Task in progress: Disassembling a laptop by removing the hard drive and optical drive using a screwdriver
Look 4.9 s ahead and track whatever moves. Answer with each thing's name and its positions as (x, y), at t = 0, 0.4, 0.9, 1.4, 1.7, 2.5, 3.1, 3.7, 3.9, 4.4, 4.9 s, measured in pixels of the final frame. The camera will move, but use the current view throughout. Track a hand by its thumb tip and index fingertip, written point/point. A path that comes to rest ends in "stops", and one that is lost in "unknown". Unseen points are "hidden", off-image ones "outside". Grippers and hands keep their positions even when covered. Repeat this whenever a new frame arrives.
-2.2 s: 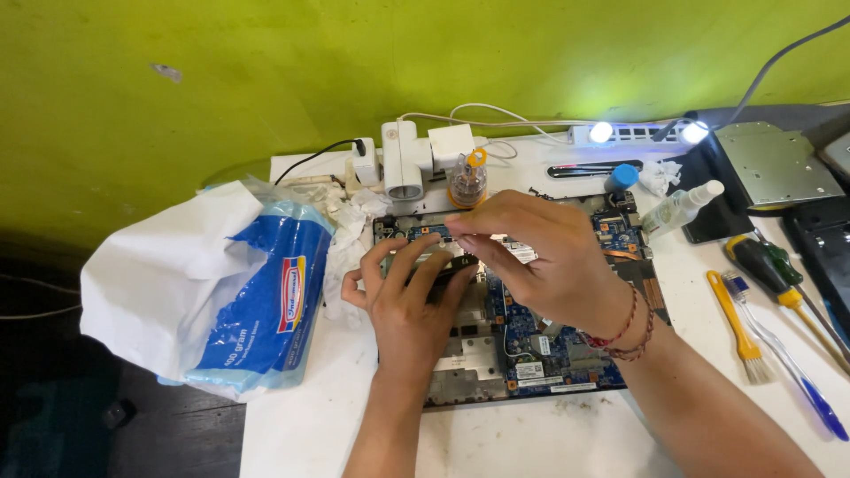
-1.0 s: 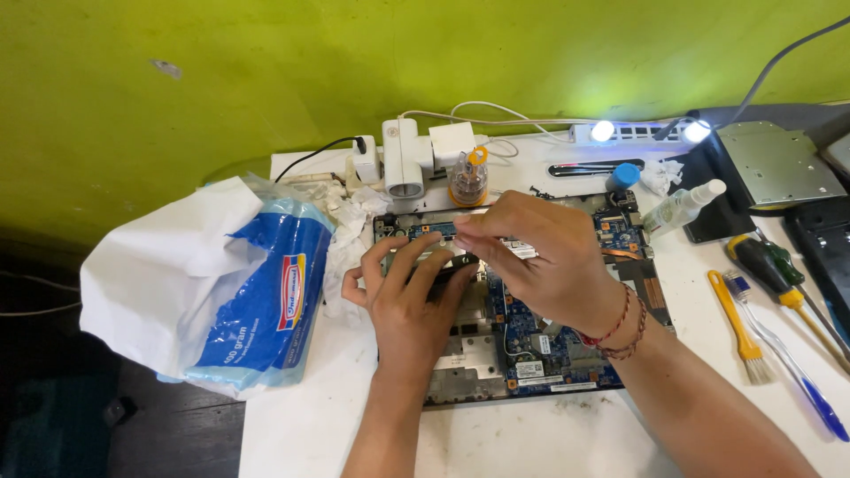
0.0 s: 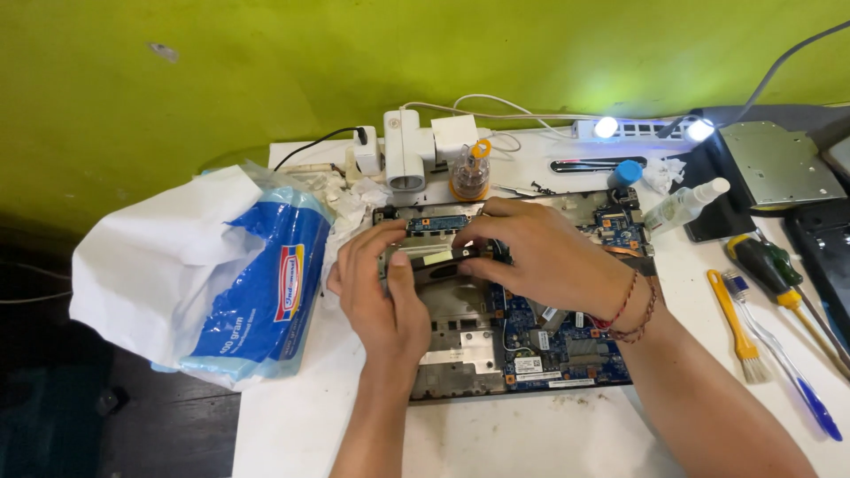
laptop hard drive with white label: (436, 264) (428, 271) (420, 271) (416, 271) (417, 273) (414, 268) (414, 261) (414, 275) (412, 273) (409, 280) (411, 284)
left hand: (396, 251)/(406, 234) (441, 302)/(391, 231) (413, 288)/(396, 266) (396, 284)/(380, 248) (388, 276)/(380, 247) (365, 262)/(388, 251) (401, 297)/(396, 268) (401, 281)/(397, 290) (398, 277)/(388, 301) (392, 272)/(381, 309) (385, 275)/(388, 293)
right hand: (462, 267)/(458, 247) (468, 272)/(468, 257) (460, 287)/(458, 266) (454, 293)/(444, 208) (461, 293)/(439, 225) (454, 265)/(438, 247) (452, 253)/(443, 240) (450, 246)/(447, 239) (460, 251)/(455, 218) (442, 315)/(430, 222) (448, 316)/(425, 247)

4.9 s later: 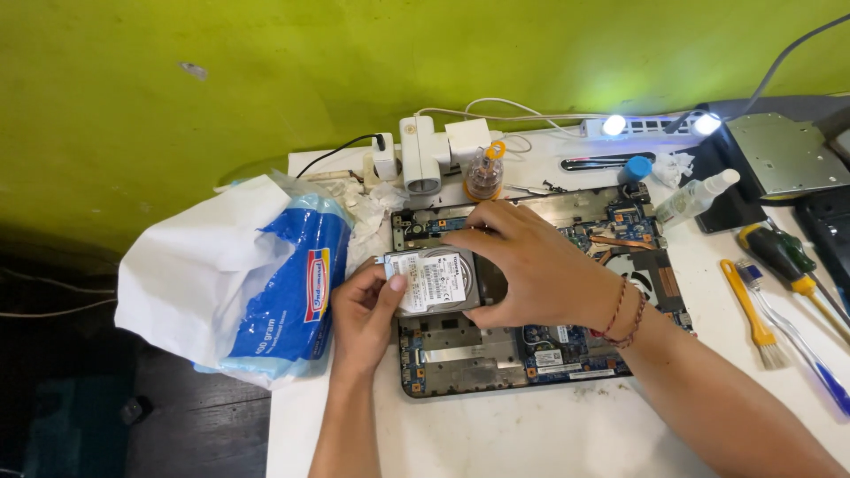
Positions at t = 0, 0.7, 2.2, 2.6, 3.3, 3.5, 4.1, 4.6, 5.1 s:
laptop hard drive with white label: (433, 280) (464, 292) (842, 261) (823, 252) (820, 249) (829, 244) outside stops
silver optical drive: (785, 154) (785, 154) (785, 154) (785, 154) (785, 154) (785, 154) (772, 149) (786, 149) (814, 146)
left hand: (408, 272)/(411, 290) (478, 332)/(454, 260) outside outside outside (849, 331)/(838, 280) (832, 292)/(798, 215) (841, 303)/(806, 223) (846, 314)/(810, 240)
right hand: (470, 310)/(445, 245) (513, 331)/(483, 254) outside (847, 284)/outside (836, 274)/outside (835, 261)/outside (797, 191)/(796, 171) (805, 169)/(798, 160) (839, 158)/(831, 155)

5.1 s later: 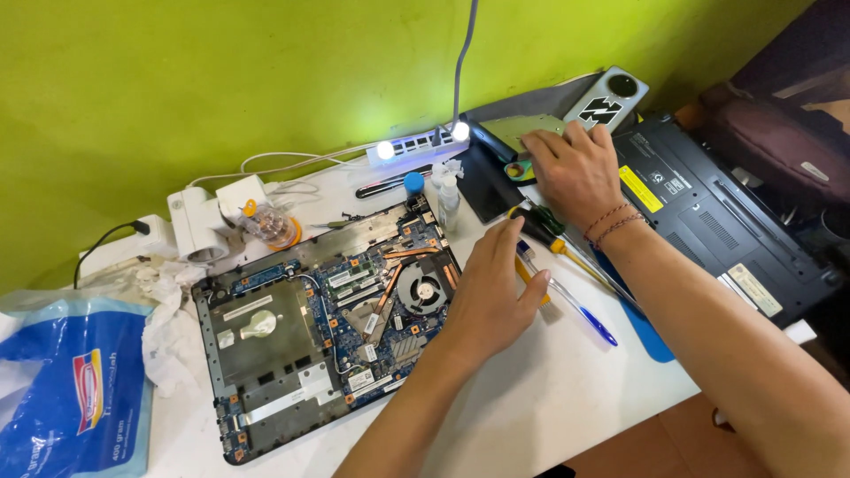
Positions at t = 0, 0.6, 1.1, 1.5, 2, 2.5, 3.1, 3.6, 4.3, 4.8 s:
silver optical drive: (529, 134) (541, 130) (508, 187) (332, 304) (259, 317) (277, 318) (234, 321) (254, 326) (263, 335) (263, 332)
left hand: (547, 272)/(521, 216) (530, 275)/(521, 231) (426, 260)/(395, 196) (289, 298)/(320, 292) (214, 323)/(216, 289) (233, 351)/(242, 302) (186, 326)/(178, 299) (211, 330)/(201, 300) (204, 318)/(206, 305) (211, 318)/(206, 302)
right hand: (533, 143)/(528, 142) (564, 132)/(557, 130) (530, 163)/(514, 115) (322, 227)/(307, 187) (295, 260)/(291, 234) (308, 263)/(302, 252) (259, 345)/(265, 243) (289, 379)/(248, 273) (304, 382)/(262, 286) (306, 374)/(261, 282)

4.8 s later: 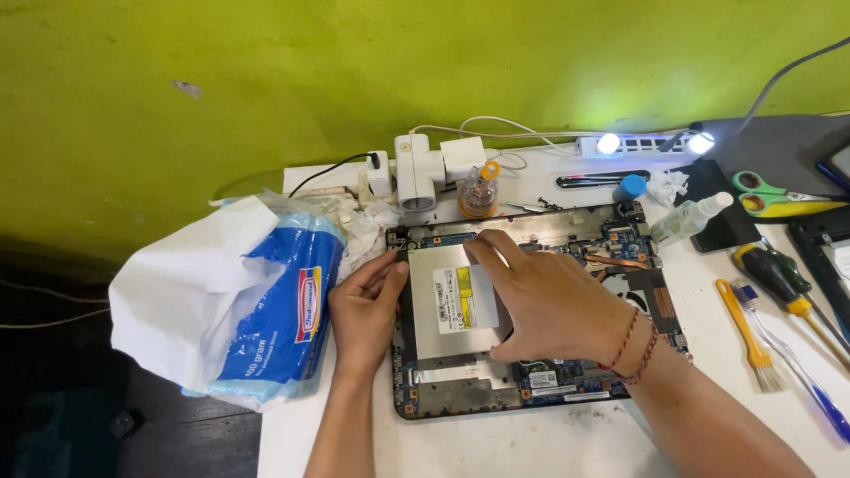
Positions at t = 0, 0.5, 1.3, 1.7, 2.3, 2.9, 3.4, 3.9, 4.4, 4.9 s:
silver optical drive: (458, 299) (455, 305) (432, 301) (437, 301) (438, 301) (436, 303) (464, 304) (485, 304) (527, 309) (526, 315)
small metal precision screwdriver: hidden hidden hidden hidden hidden hidden (523, 230) (569, 199) (558, 206) (503, 238)
left hand: (404, 268)/(396, 249) (408, 268)/(401, 247) (382, 276)/(374, 234) (391, 272)/(380, 236) (388, 270)/(382, 240) (387, 271)/(375, 239) (421, 293)/(425, 258) (433, 284)/(442, 270) (479, 267)/(473, 269) (494, 286)/(489, 253)
right hand: (492, 355)/(468, 247) (491, 358)/(462, 253) (462, 361)/(449, 253) (484, 368)/(452, 247) (521, 316)/(494, 239) (492, 268)/(481, 233) (501, 244)/(486, 222) (540, 200)/(541, 189) (550, 190)/(538, 180) (504, 227)/(501, 224)

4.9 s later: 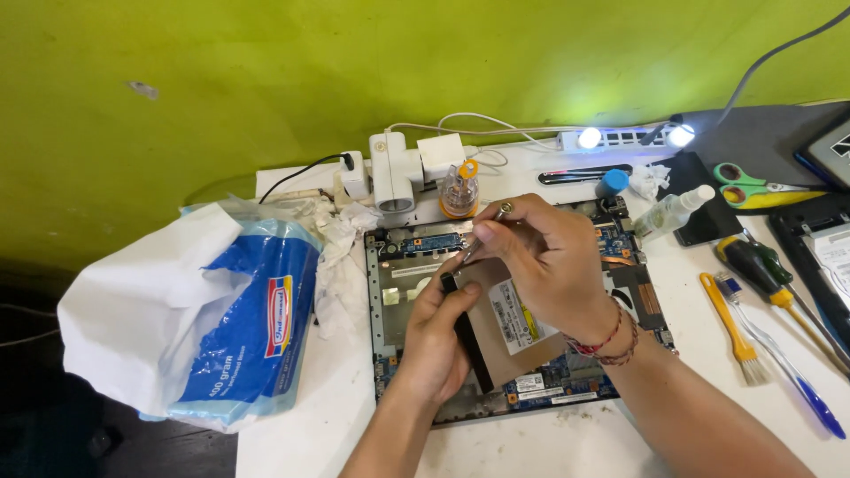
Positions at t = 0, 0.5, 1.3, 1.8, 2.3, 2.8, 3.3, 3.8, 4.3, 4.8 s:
silver optical drive: (509, 317) (507, 318) (470, 290) (450, 295) (599, 297) (600, 316) (619, 350) (646, 361) (630, 376) (584, 310)
small metal precision screwdriver: (481, 240) (476, 243) (557, 166) (533, 210) (704, 241) (704, 268) (722, 291) (742, 302) (735, 322) (679, 258)
open laptop chassis with motherboard: (517, 316) (517, 316) (517, 316) (517, 316) (519, 318) (520, 323) (516, 366) (503, 385) (493, 387) (475, 389)
left hand: (475, 288)/(470, 254) (474, 290)/(471, 256) (415, 265)/(417, 250) (394, 264)/(399, 248) (346, 303)/(348, 276) (370, 346)/(359, 298) (379, 428)/(371, 371) (384, 378)/(369, 328) (388, 356)/(395, 330) (383, 404)/(374, 366)
right hand: (481, 229)/(478, 226) (478, 233)/(476, 231) (560, 169)/(552, 199) (504, 234)/(534, 229) (661, 246)/(696, 268) (659, 272)/(690, 293) (672, 299)/(706, 317) (692, 310)/(732, 330) (682, 329)/(720, 349) (636, 267)/(669, 283)

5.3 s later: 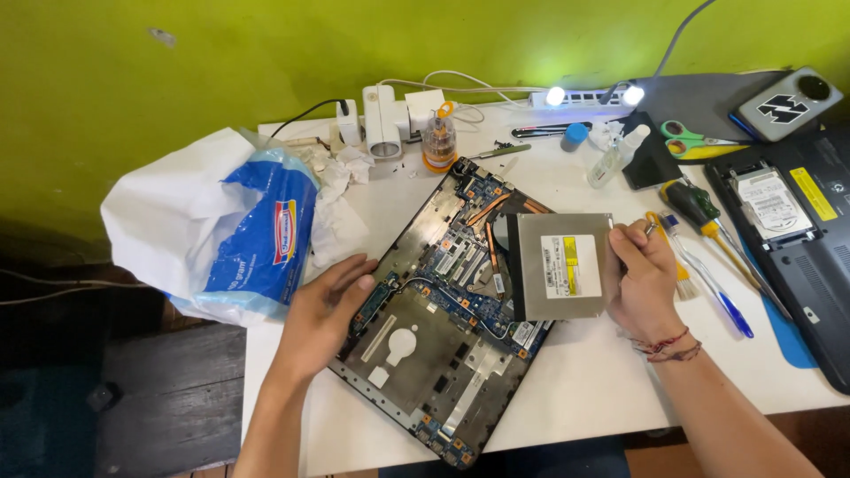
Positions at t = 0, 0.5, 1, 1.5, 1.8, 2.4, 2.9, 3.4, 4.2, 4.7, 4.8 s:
silver optical drive: (562, 267) (542, 279) (477, 234) (440, 208) (425, 206) (504, 214) (531, 231) (531, 228) (523, 229) stops
small metal precision screwdriver: (651, 230) (632, 244) (554, 192) (513, 166) (500, 159) (581, 162) (592, 185) (582, 160) (510, 173) stops
open laptop chassis with motherboard: (452, 312) (453, 320) (427, 319) (413, 304) (406, 301) (398, 295) stops
left hand: (369, 280)/(369, 256) (355, 325)/(353, 294) (352, 373)/(338, 322) (357, 370)/(336, 325) (354, 365)/(333, 323) (416, 313)/(391, 283) (520, 288)/(502, 201) (506, 276)/(488, 192) (508, 273)/(492, 209) stops
right hand: (613, 235)/(637, 249) (595, 248)/(619, 264) (524, 200)/(545, 214) (485, 175)/(506, 187) (472, 169)/(489, 183) (551, 174)/(575, 185) (574, 198)/(590, 208) (589, 129)/(571, 160) (501, 163)/(501, 171) stops

